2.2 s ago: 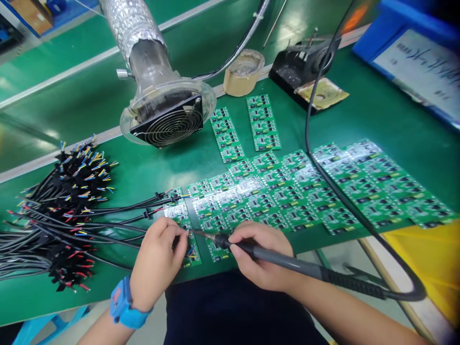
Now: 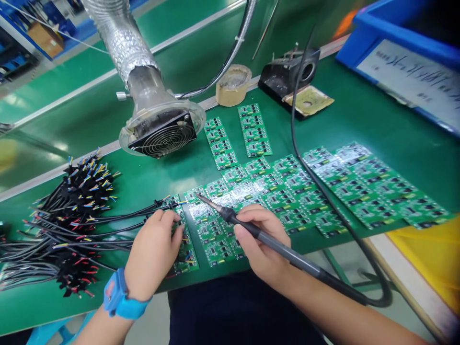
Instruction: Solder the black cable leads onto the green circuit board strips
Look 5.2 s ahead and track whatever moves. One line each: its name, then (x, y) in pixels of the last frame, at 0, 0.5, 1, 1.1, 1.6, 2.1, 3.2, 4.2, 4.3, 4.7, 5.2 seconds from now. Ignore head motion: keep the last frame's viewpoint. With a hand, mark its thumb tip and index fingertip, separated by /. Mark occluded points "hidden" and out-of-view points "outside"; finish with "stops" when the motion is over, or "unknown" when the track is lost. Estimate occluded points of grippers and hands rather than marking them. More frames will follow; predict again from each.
soldering iron: (287, 254) (286, 251) (269, 243) (265, 241) (259, 236) (258, 234) (257, 234) (252, 233) (252, 233) (265, 227) (263, 224)
black cable with leads: (121, 241) (156, 240) stops
black cable with leads: (119, 230) (113, 231) (107, 233) (106, 233) (112, 232) (115, 231) (118, 230) (113, 230) (113, 231) (112, 232) hidden
black cable with leads: (124, 216) (124, 216) (124, 216) (124, 216) (124, 216) (124, 216) (124, 216) (124, 216) (124, 216) (124, 216) (114, 211)
left hand: (179, 224)/(179, 221) (156, 213)/(162, 204) (135, 218)/(137, 205) (169, 219)/(170, 217) (177, 221)/(178, 226) (177, 221)/(179, 225) (177, 216)/(175, 224) (176, 212)/(176, 223) (175, 212)/(175, 223) (175, 213)/(174, 223) (167, 194)/(163, 193)
right hand: (238, 225)/(240, 222) (241, 224)/(242, 221) (225, 223)/(225, 222) (222, 225)/(222, 224) (217, 227)/(217, 229) (216, 226)/(217, 227) (217, 226)/(216, 225) (213, 224)/(212, 221) (214, 223)/(213, 220) (220, 213)/(220, 211) (224, 208)/(224, 206)

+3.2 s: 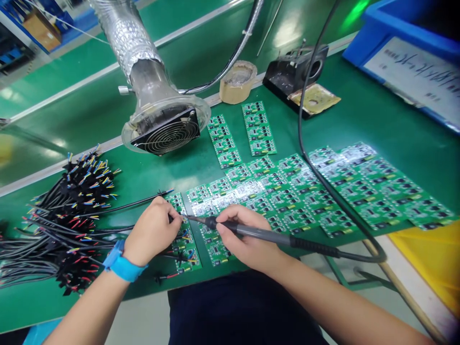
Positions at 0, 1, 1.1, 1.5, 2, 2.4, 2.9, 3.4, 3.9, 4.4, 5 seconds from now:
soldering iron: (262, 234) (257, 232) (257, 233) (272, 227) (269, 224) (265, 226) (252, 224) (250, 224) (257, 221) (248, 221) (246, 221)
black cable with leads: (128, 206) (128, 206) (128, 206) (128, 206) (115, 209) (116, 207) (119, 212) stops
left hand: (179, 215)/(177, 223) (177, 211)/(178, 222) (176, 211)/(177, 222) (177, 212)/(176, 222) (168, 193)/(164, 191) (168, 189)/(169, 192) (177, 203)/(175, 209) (174, 203)/(174, 208) (175, 203)/(175, 207) (175, 202)/(176, 207) (174, 200)/(174, 205)
right hand: (220, 225)/(220, 224) (217, 223)/(216, 220) (218, 222)/(216, 220) (225, 212)/(225, 211) (229, 207)/(229, 205) (224, 211)/(225, 208) (214, 215)/(213, 212) (211, 215)/(211, 210) (217, 210)/(217, 208) (212, 212)/(210, 207) (211, 212)/(208, 207)

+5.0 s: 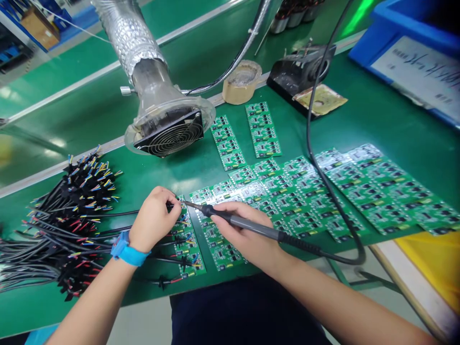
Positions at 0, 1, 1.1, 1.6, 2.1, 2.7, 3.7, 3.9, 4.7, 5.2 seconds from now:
soldering iron: (253, 226) (257, 227) (256, 227) (256, 228) (259, 226) (263, 227) (249, 226) (248, 226) (275, 235) (253, 218)
black cable with leads: (124, 214) (125, 213) (124, 213) (123, 214) (123, 213) (123, 214) (122, 215) (121, 216) (122, 217) (131, 219)
left hand: (177, 202)/(177, 208) (178, 202)/(177, 207) (178, 202)/(177, 207) (177, 203)/(177, 208) (177, 204)/(177, 209) (177, 205)/(178, 210) (178, 199)/(177, 206) (178, 199)/(176, 207) (177, 204)/(175, 199) (23, 243)/(23, 231)
right hand: (216, 216)/(213, 211) (223, 215)/(217, 209) (222, 215)/(216, 211) (222, 216)/(217, 212) (224, 214)/(219, 210) (228, 214)/(223, 211) (218, 216)/(212, 208) (218, 216)/(212, 207) (231, 212)/(231, 204) (227, 213)/(231, 203)

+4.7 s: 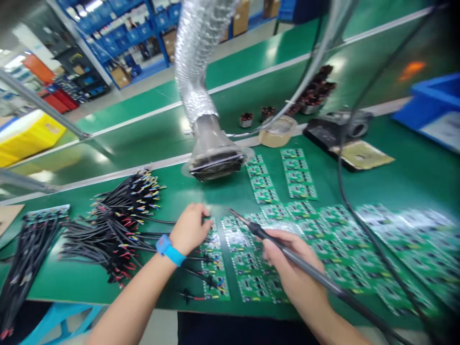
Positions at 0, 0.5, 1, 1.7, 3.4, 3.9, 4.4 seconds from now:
soldering iron: (313, 273) (289, 252) (295, 257) (313, 258) (337, 281) (388, 335) outside
black cable with leads: (183, 270) (183, 270) (183, 270) (181, 255) hidden hidden hidden
black cable with leads: (190, 258) (190, 258) (190, 258) (182, 242) hidden hidden hidden
black cable with leads: (162, 221) (171, 225) (171, 225) (166, 220) hidden hidden hidden
black cable with leads: hidden hidden hidden hidden hidden (150, 239) (173, 235)
left hand: (211, 222)/(210, 217) (99, 221)/(98, 213) (54, 238)/(53, 228) (156, 248)/(175, 236) (102, 238)/(102, 237) (195, 254)/(194, 227) (244, 297)/(248, 293)
right hand: (267, 240)/(266, 233) (262, 240)/(264, 233) (264, 239)/(266, 232) (284, 237)/(285, 228) (299, 255)/(298, 245) (322, 280)/(320, 271) (344, 328)/(341, 323)

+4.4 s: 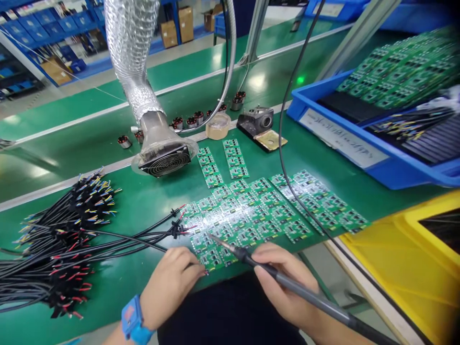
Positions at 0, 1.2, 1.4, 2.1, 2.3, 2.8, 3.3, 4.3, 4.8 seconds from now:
soldering iron: (295, 286) (269, 334) (257, 336) (280, 324) (283, 313) (275, 305) (256, 313) (248, 304) (270, 293)
black cable with leads: (129, 238) (131, 257) stops
left hand: (201, 274)/(205, 269) (198, 277)/(202, 279) (198, 277)/(203, 279) (197, 272)/(200, 278) (196, 273)/(200, 269) (181, 238)/(184, 232) (191, 256)/(193, 260) (191, 257)/(195, 258) (191, 251)/(190, 262)
right hand: (261, 265)/(256, 261) (255, 323)/(243, 317) (246, 323)/(235, 317) (261, 307)/(249, 299) (260, 293)/(251, 284) (252, 284)/(246, 277) (236, 293)/(229, 288) (231, 288)/(223, 280) (240, 274)/(236, 268)

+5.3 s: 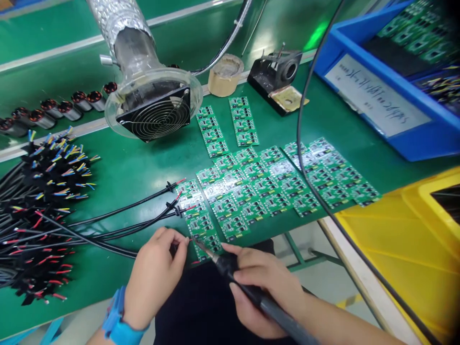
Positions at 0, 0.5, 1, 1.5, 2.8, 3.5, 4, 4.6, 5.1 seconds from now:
soldering iron: (264, 302) (243, 310) (248, 308) (282, 278) (245, 283) (261, 274) (252, 279) (265, 273) (271, 264)
black cable with leads: (126, 231) (126, 231) (126, 231) (126, 231) (116, 239) (116, 238) (114, 238) (114, 239) (105, 238)
black cable with leads: (131, 231) (131, 231) (131, 231) (131, 231) (131, 231) (131, 231) (131, 231) (131, 231) (106, 234)
left hand: (185, 239)/(184, 249) (184, 239)/(184, 247) (185, 239)/(184, 248) (185, 237)/(184, 245) (177, 219)/(181, 222) (177, 218)/(179, 220) (175, 222)/(180, 221) (176, 223)/(180, 222) (174, 201)/(170, 199)
right hand: (239, 280)/(236, 280) (227, 290)/(221, 288) (231, 288)/(227, 285) (240, 253)/(245, 243) (216, 259)/(213, 251) (230, 253)/(228, 249) (225, 256)/(223, 252) (233, 250)/(234, 245) (234, 239)/(236, 234)

